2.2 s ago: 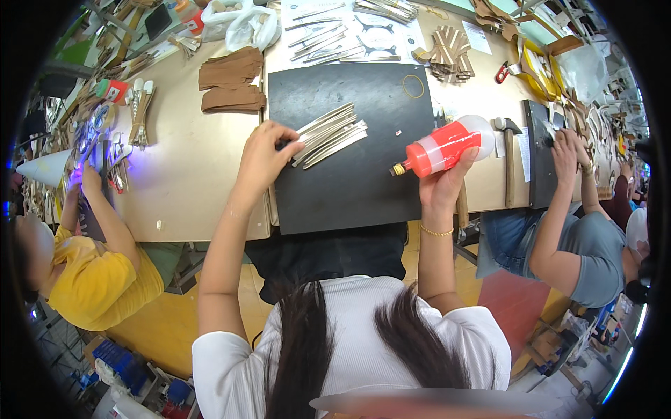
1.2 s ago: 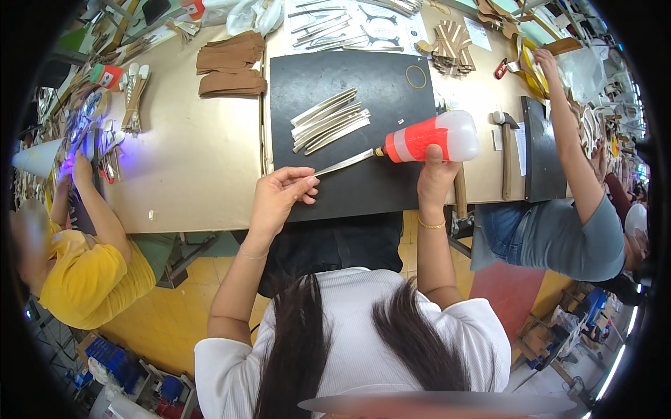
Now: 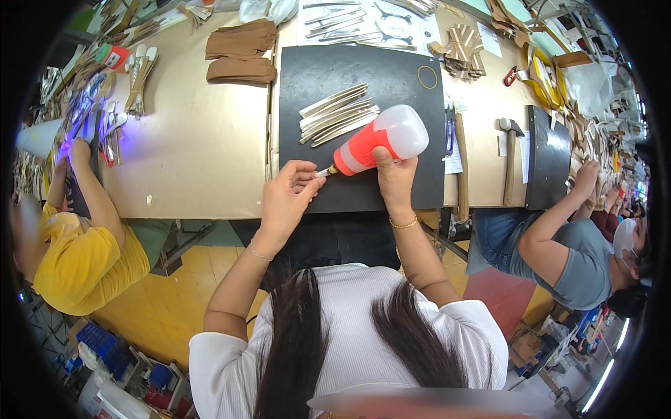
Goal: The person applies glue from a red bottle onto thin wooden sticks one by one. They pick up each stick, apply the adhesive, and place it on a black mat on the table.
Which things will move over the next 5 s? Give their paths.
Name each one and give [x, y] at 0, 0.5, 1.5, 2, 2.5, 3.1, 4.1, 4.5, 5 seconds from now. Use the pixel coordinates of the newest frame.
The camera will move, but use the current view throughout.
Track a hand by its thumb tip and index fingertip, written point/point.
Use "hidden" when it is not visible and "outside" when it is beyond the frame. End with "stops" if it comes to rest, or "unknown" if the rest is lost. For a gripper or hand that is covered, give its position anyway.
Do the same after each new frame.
red and translucent glue bottle: [380, 141] [441, 127] [447, 136] [452, 145] [454, 141] [426, 130] [394, 129] [463, 141] [473, 145]
thin pale stick: [335, 168] [359, 134] hidden hidden hidden hidden hidden hidden hidden
thin pale stick: hidden hidden hidden [336, 96] [353, 153] [347, 156] [336, 161] [401, 31] hidden
left hand: [320, 178]/[314, 168] [325, 139]/[320, 132] [300, 117]/[294, 114] [309, 115]/[304, 111] [322, 168]/[322, 165] [318, 170]/[318, 166] [321, 171]/[318, 162] [379, 29]/[373, 26] [338, 64]/[326, 54]
right hand: [376, 149]/[378, 131] [467, 135]/[444, 112] [476, 147]/[450, 117] [480, 155]/[456, 125] [463, 149]/[461, 127] [417, 130]/[423, 122] [413, 134]/[396, 114] [487, 153]/[467, 125] [498, 160]/[475, 129]

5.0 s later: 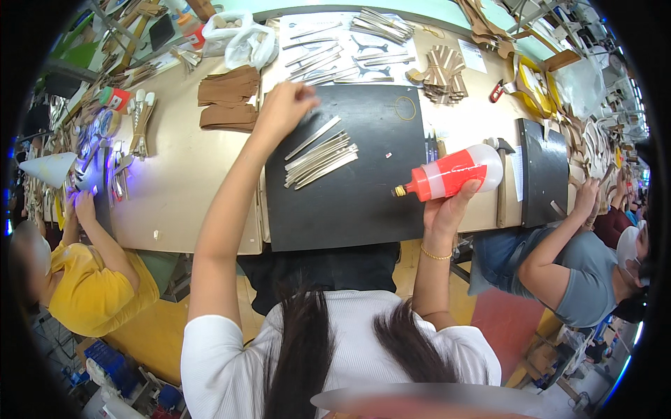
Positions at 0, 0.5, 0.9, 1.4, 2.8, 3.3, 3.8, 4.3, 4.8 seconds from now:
red and translucent glue bottle: [454, 173] [438, 173] [422, 175] [404, 177] [422, 158] [443, 169] [442, 166] [428, 168] [430, 178]
thin pale stick: [313, 137] [313, 138] [331, 197] [330, 198] [320, 148] [319, 37] [317, 39] hidden hidden
left hand: [319, 104]/[308, 94] [295, 152]/[292, 152] [302, 202]/[303, 196] [301, 206]/[302, 201] [297, 159]/[295, 149] [300, 38]/[296, 37] [291, 39]/[286, 35] [300, 166]/[293, 156] [297, 167]/[290, 157]
right hand: [479, 186]/[457, 156] [462, 185]/[441, 152] [424, 183]/[434, 160] [392, 182]/[409, 165] [446, 167]/[426, 141] [466, 179]/[446, 154] [466, 175]/[445, 149] [455, 178]/[431, 150] [456, 188]/[433, 157]

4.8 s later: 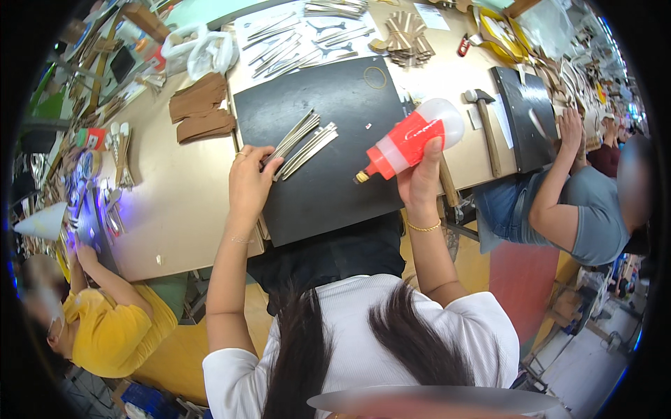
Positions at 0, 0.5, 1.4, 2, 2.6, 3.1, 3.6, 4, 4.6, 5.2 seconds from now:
red and translucent glue bottle: [414, 139] [416, 139] [399, 140] [370, 148] [341, 158] [420, 134] [427, 139] [419, 136] [431, 139] [407, 141]
thin pale stick: [292, 133] [288, 127] [331, 177] [325, 186] [303, 199] [291, 56] [317, 37] hidden hidden hidden
thin pale stick: hidden hidden [289, 133] [289, 133] [289, 133] [289, 133] [289, 133] [292, 130] [339, 167] [342, 180]
left hand: [280, 160]/[271, 152] [269, 152]/[269, 153] [305, 196]/[301, 193] [307, 201]/[301, 190] [308, 205]/[297, 185] [294, 66]/[283, 56] [309, 38]/[295, 26] [276, 155]/[270, 146] [310, 187]/[305, 185] [320, 200]/[315, 198]
right hand: [442, 143]/[413, 119] [444, 142]/[413, 119] [384, 152]/[400, 127] [360, 158]/[364, 142] [345, 162]/[340, 144] [446, 137]/[421, 116] [454, 142]/[426, 122] [447, 140]/[416, 119] [452, 145]/[432, 122] [392, 150]/[406, 130]

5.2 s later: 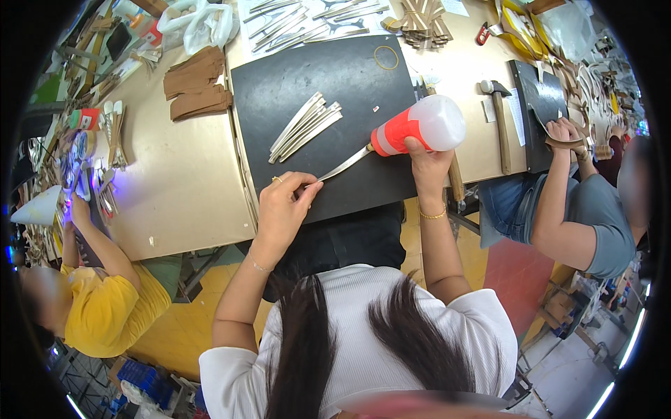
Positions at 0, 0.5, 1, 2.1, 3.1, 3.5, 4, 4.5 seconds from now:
red and translucent glue bottle: [417, 129] [395, 138] [365, 147] [410, 133] [418, 134] [423, 127] stops
thin pale stick: [344, 166] [337, 171] [319, 184] [330, 1] hidden hidden hidden hidden
thin pale stick: hidden hidden hidden hidden [298, 121] [288, 112] [289, 120] [293, 125]
left hand: [319, 185]/[314, 182] [318, 189]/[312, 182] [320, 191]/[309, 164] [323, 8]/outside [281, 145]/[271, 145] [271, 137]/[265, 133] [268, 142]/[263, 139] [268, 148]/[262, 145]
right hand: [400, 137]/[417, 116] [379, 149]/[393, 126] [360, 156]/[360, 139] [437, 134]/[404, 116] [448, 134]/[414, 118] [454, 126]/[420, 111] [458, 127]/[426, 110] [457, 125]/[425, 108]

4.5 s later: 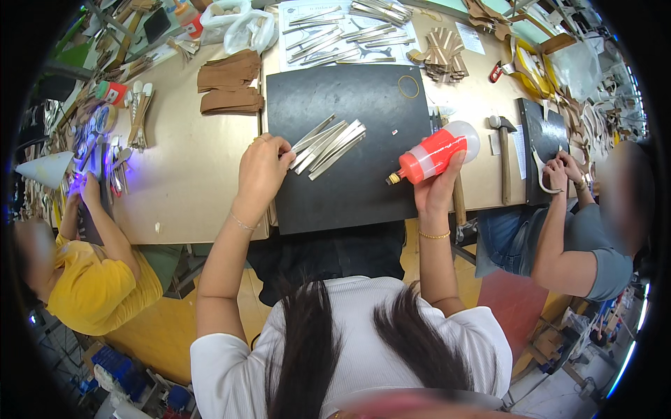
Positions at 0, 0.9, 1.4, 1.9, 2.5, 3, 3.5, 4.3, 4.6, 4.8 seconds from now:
red and translucent glue bottle: [438, 152] [426, 146] [412, 139] [382, 151] [398, 144] [451, 156] [454, 153] [434, 148] [424, 145] [422, 145]
thin pale stick: [317, 137] [350, 172] [346, 174] [335, 184] [337, 175] [382, 38] hidden hidden hidden hidden
thin pale stick: [312, 132] [312, 132] [312, 132] [312, 132] [312, 132] [312, 132] [312, 132] [351, 176] stops
left hand: [290, 155]/[285, 151] [325, 190]/[321, 185] [325, 190]/[320, 186] [324, 197]/[319, 185] [321, 187]/[316, 171] [372, 50]/[364, 39] [311, 119]/[302, 111] [337, 193]/[328, 187] stops
right hand: [465, 153]/[438, 136] [419, 153]/[433, 135] [402, 146]/[410, 133] [374, 159]/[377, 145] [417, 149]/[400, 131] [475, 165]/[456, 140] [476, 162]/[453, 136] [430, 154]/[441, 138] [411, 152]/[424, 135] [407, 153]/[422, 135]

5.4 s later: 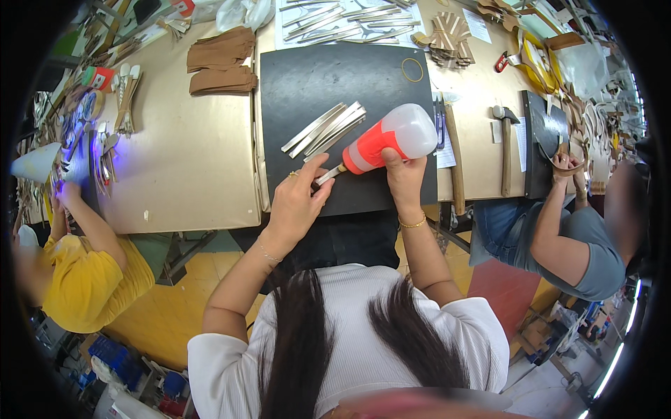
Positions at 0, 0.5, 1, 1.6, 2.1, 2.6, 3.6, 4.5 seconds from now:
red and translucent glue bottle: [389, 140] [369, 145] [443, 138] [446, 129] [443, 141] [437, 142] [386, 142] [449, 139]
thin pale stick: [337, 170] [322, 179] outside hidden hidden hidden hidden hidden
thin pale stick: hidden hidden [311, 130] [311, 130] [306, 115] [354, 162] [335, 177] [310, 13]
left hand: [330, 183]/[324, 155] [328, 184]/[320, 142] [302, 1]/outside [299, 94]/[292, 80] [285, 138]/[281, 138] [336, 186]/[329, 180] [334, 186]/[324, 168] [290, 18]/outside
right hand: [382, 151]/[386, 131] [378, 153]/[373, 128] [468, 146]/[444, 121] [474, 138]/[444, 112] [474, 152]/[444, 120] [431, 147]/[444, 130] [384, 148]/[382, 134] [474, 147]/[449, 122]

